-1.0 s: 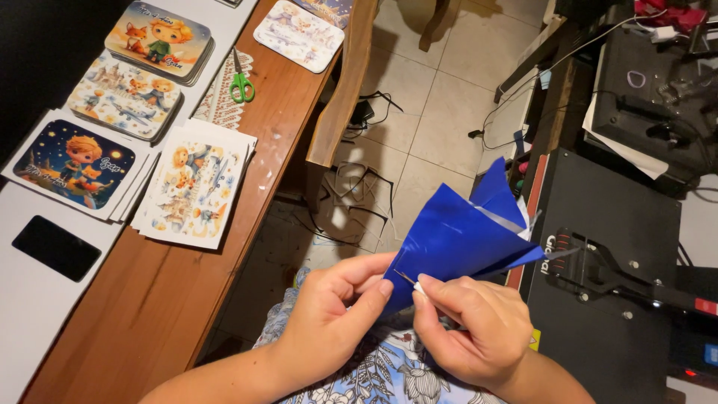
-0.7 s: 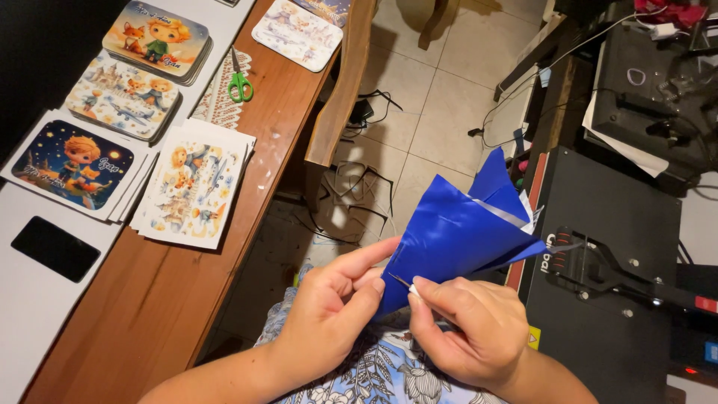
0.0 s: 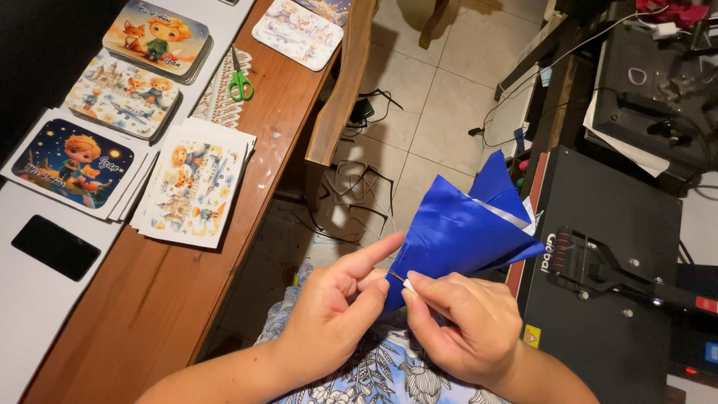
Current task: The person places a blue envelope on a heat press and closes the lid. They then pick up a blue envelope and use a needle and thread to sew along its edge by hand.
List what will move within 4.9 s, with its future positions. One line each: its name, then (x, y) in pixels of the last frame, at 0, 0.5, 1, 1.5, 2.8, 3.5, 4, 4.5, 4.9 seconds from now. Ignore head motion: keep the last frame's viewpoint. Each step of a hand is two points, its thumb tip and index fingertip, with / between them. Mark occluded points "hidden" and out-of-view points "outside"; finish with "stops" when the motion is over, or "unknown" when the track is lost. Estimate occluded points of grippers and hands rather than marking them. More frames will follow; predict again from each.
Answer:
blue fabric envelope: (460, 228) (459, 225) (461, 229) (467, 228) stops
white-handled seam ripper: (409, 286) (414, 290) (412, 290) (412, 292) (416, 293) (431, 292) (427, 291) (427, 296) (426, 298)
left hand: (386, 282)/(402, 234) (384, 280)/(399, 231) (386, 286)/(395, 231) (388, 289)/(396, 231) (390, 290)/(411, 259) (392, 289)/(411, 258) (392, 290)/(414, 268) (393, 293)/(420, 281) (396, 291)/(419, 281)
right hand: (409, 288)/(416, 278) (413, 290)/(419, 284) (410, 289)/(416, 284) (407, 294)/(417, 283) (412, 293)/(421, 285) (428, 286)/(436, 284) (421, 289)/(430, 284) (421, 299)/(429, 289) (420, 295)/(430, 289)

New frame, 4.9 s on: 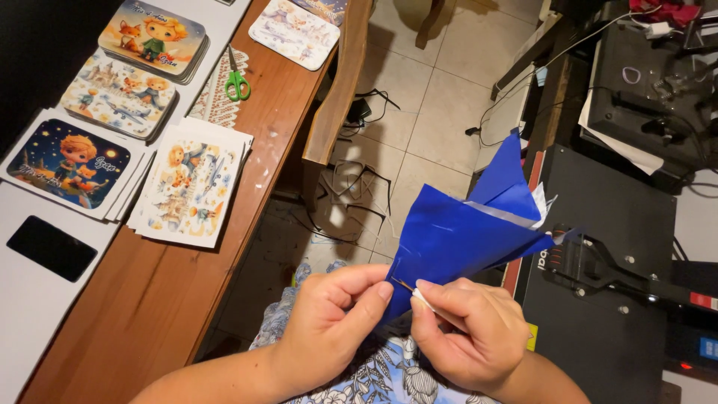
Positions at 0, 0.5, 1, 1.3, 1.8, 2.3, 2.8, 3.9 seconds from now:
left hand: (390, 289)/(413, 278) (391, 290)/(415, 282) (388, 286)/(415, 278) (389, 286)/(412, 288) (386, 286)/(406, 296) (388, 288)/(409, 292) (388, 292)/(392, 310) (391, 292)/(412, 272)

